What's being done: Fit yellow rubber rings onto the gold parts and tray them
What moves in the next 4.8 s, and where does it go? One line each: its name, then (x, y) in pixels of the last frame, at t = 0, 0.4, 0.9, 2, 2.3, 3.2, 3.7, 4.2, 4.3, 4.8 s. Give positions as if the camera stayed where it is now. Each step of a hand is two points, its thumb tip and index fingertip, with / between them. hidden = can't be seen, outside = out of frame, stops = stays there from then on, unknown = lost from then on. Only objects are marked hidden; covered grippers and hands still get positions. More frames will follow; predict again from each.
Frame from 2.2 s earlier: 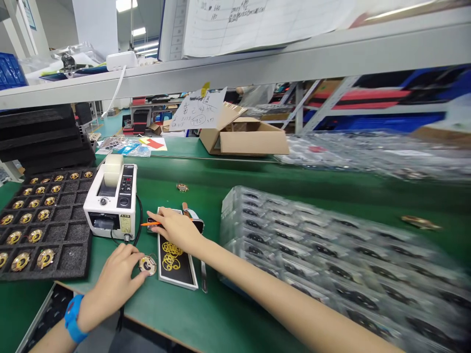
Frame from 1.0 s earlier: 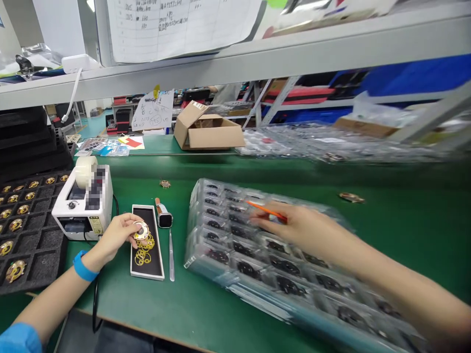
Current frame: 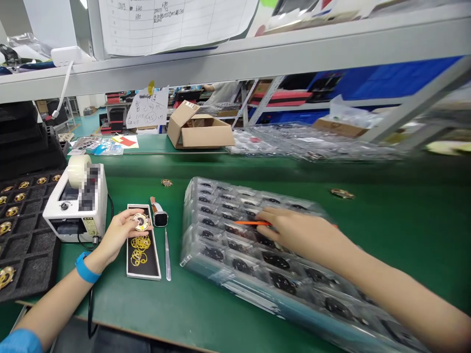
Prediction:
orange plastic stick: (252, 224) (202, 215) (164, 243) (163, 213) (161, 214) (153, 214) (148, 221) (150, 233) (148, 236) (148, 237)
dark watch dial with movement: hidden hidden (144, 223) (137, 217) (136, 216) (135, 215) (132, 223) (133, 223) hidden hidden
left hand: (141, 220)/(145, 212) (145, 215)/(149, 228) (146, 219)/(145, 229) (140, 220)/(139, 209) (139, 220)/(138, 209) (138, 213)/(134, 210) (139, 225)/(143, 223) (139, 221)/(129, 223) (140, 221)/(135, 221) (145, 223)/(143, 219)
right hand: (261, 224)/(260, 228) (207, 206)/(190, 202) (159, 225)/(143, 221) (140, 214)/(141, 220) (140, 214)/(141, 219) (139, 214)/(141, 214) (140, 221)/(141, 226) (144, 220)/(140, 220) stops

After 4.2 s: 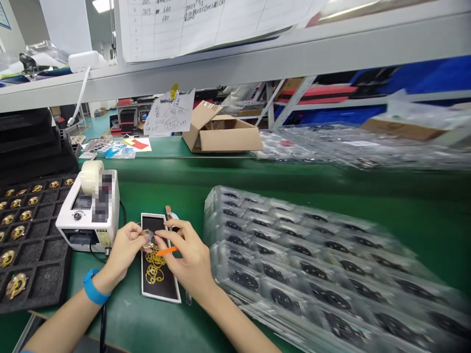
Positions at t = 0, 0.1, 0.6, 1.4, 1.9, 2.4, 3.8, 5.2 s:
orange plastic stick: (169, 251) (165, 254) (166, 256) (168, 262) (168, 261) (170, 255) (167, 255) (175, 246)
left hand: (155, 236)/(143, 237) (157, 237)/(150, 234) (163, 240)/(159, 233) (161, 245)/(159, 238) (157, 243)/(158, 238) (160, 242)/(158, 237) (159, 240)/(157, 234) (159, 239)/(152, 240)
right hand: (161, 236)/(157, 235) (159, 237)/(153, 236) (161, 239)/(154, 238) (159, 244)/(153, 242) (159, 244)/(155, 242) (158, 239)/(156, 239) (159, 240)/(154, 239) (156, 238)/(162, 254)

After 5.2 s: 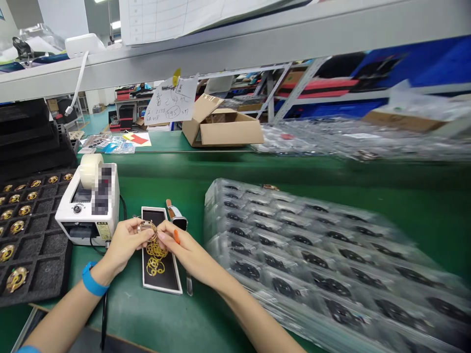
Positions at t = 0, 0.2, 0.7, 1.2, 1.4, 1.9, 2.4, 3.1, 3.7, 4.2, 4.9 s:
orange plastic stick: (177, 237) (175, 239) (178, 232) (182, 231) (179, 236) (180, 237) (196, 230) (181, 231) (181, 232) (181, 231) (178, 235)
gold watch case: (148, 230) (149, 231) (150, 230) (158, 234) (157, 234) (157, 233) (158, 224) (156, 231) (155, 233) (154, 231) (152, 245)
left hand: (159, 231)/(153, 233) (158, 228)/(153, 234) (155, 225)/(152, 235) (161, 230)/(158, 230) (161, 230)/(156, 234) (153, 235)/(163, 229) (83, 239)/(90, 242) (147, 232)/(142, 245) (151, 232)/(146, 242) (150, 231)/(145, 242) (164, 249)/(162, 234)
right hand: (157, 230)/(163, 245) (158, 229)/(164, 244) (156, 227)/(166, 246) (155, 229)/(158, 236) (154, 231)/(159, 239) (161, 226)/(163, 239) (162, 228)/(165, 235) (164, 228)/(163, 236) (162, 230)/(160, 238) (160, 230)/(160, 237) (161, 236)/(162, 244)

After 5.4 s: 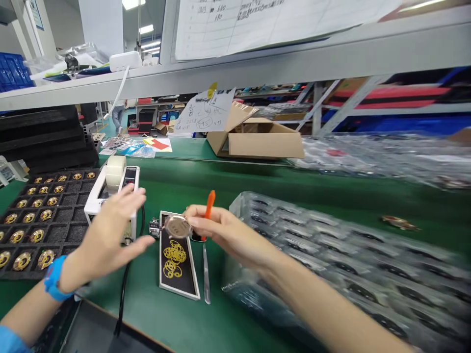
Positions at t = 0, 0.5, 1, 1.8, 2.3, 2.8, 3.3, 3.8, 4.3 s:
orange plastic stick: (208, 213) (176, 183) (217, 203) (222, 263) (209, 285) (231, 263) (228, 273) (265, 286) (196, 250)
gold watch case: (177, 227) (171, 187) (190, 187) stops
gold watch case: (91, 176) (86, 175) (89, 161) (173, 222) (171, 229) (180, 238) (178, 239) (173, 244) (177, 242)
yellow rubber ring: hidden hidden hidden (176, 222) (174, 229) (183, 238) (181, 239) (175, 243) (179, 241)
left hand: (145, 233)/(146, 199) (90, 175)/(89, 174) (91, 157)/(90, 160) (175, 223)/(180, 211) (181, 230)/(178, 217) (193, 242)/(188, 224) (189, 240)/(185, 228) (188, 242)/(182, 238) (182, 254)/(189, 231)
right hand: (181, 218)/(187, 229) (180, 187)/(179, 188) (207, 197)/(198, 205) (191, 242)/(187, 245) (187, 258)/(174, 259) (197, 239)/(193, 243) (199, 244)/(192, 244) (229, 249)/(206, 251) (192, 239)/(185, 241)

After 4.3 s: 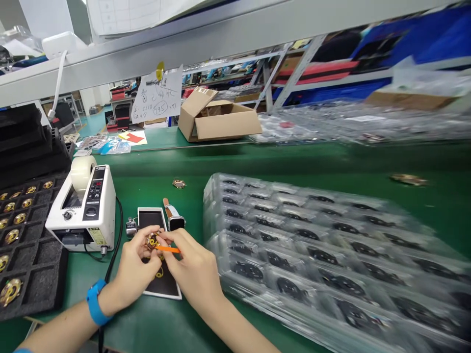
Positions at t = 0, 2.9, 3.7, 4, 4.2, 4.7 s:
orange plastic stick: (169, 249) (301, 228) (192, 255) (195, 236) (194, 236) (185, 235)
gold watch case: (154, 241) (146, 237) (147, 232) (155, 234) (155, 235) (156, 238)
left hand: (157, 255)/(162, 228) (155, 239)/(160, 236) (150, 234)/(154, 226) (155, 241)/(160, 218) (157, 244)/(161, 219) (160, 245)/(165, 223)
right hand: (164, 238)/(158, 240) (283, 231)/(293, 236) (170, 235)/(163, 238) (164, 235)/(164, 240) stops

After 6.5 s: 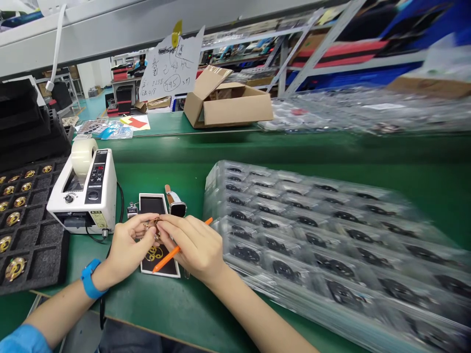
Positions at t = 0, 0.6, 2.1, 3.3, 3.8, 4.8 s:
orange plastic stick: (177, 249) (175, 243) (185, 232) (183, 231) (182, 230) (198, 207)
gold watch case: (153, 227) (153, 226) (158, 216) (154, 237) (154, 236) (161, 232)
left hand: (160, 229)/(161, 218) (160, 227)/(155, 219) (120, 234)/(122, 224) (148, 232)/(144, 245) (148, 231)/(142, 244) (123, 248)/(136, 242)
right hand: (161, 227)/(155, 227) (162, 223)/(160, 226) (159, 223)/(167, 236) (162, 235)/(162, 240) (162, 234)/(163, 241) (171, 222)/(172, 232)

